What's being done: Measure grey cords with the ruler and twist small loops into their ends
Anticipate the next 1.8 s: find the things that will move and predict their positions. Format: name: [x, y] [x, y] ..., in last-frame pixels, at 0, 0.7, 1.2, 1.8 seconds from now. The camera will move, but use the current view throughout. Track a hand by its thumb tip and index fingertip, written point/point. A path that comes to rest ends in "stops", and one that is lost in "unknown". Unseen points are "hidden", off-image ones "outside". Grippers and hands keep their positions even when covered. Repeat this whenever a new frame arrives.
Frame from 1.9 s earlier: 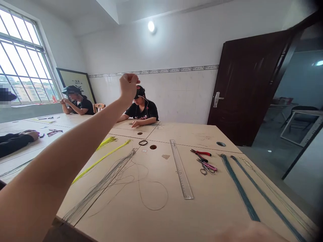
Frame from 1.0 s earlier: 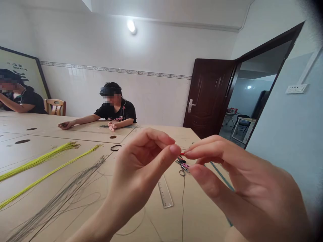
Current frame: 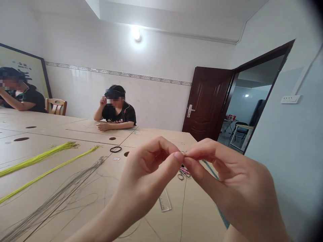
single thin grey cord: [184, 198] [185, 199] [173, 203] [172, 203]
left hand: [182, 151]/[182, 165] [174, 156]/[177, 167] stops
right hand: [186, 160]/[187, 164] [185, 166]/[185, 170] [187, 153]/[187, 159] [185, 157]/[184, 161]

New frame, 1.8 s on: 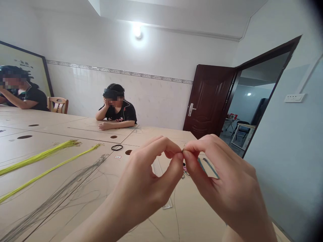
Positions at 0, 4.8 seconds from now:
single thin grey cord: [175, 202] [151, 208]
left hand: [177, 156]/[180, 164] [168, 151]/[171, 175]

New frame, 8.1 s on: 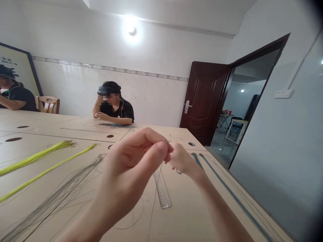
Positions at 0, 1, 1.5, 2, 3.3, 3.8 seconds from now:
single thin grey cord: [154, 202] [161, 207] [158, 227] [156, 231] [190, 169] [191, 168]
left hand: [166, 140]/[171, 157] [175, 154]/[180, 169] [176, 162]/[182, 172] [174, 162]/[185, 173] [174, 167]/[184, 185] [175, 168]/[184, 190]
right hand: [160, 147]/[166, 160] [187, 155]/[188, 161] [192, 153]/[191, 171] [192, 163]/[192, 169] [194, 172]/[197, 180] [190, 171]/[194, 179]

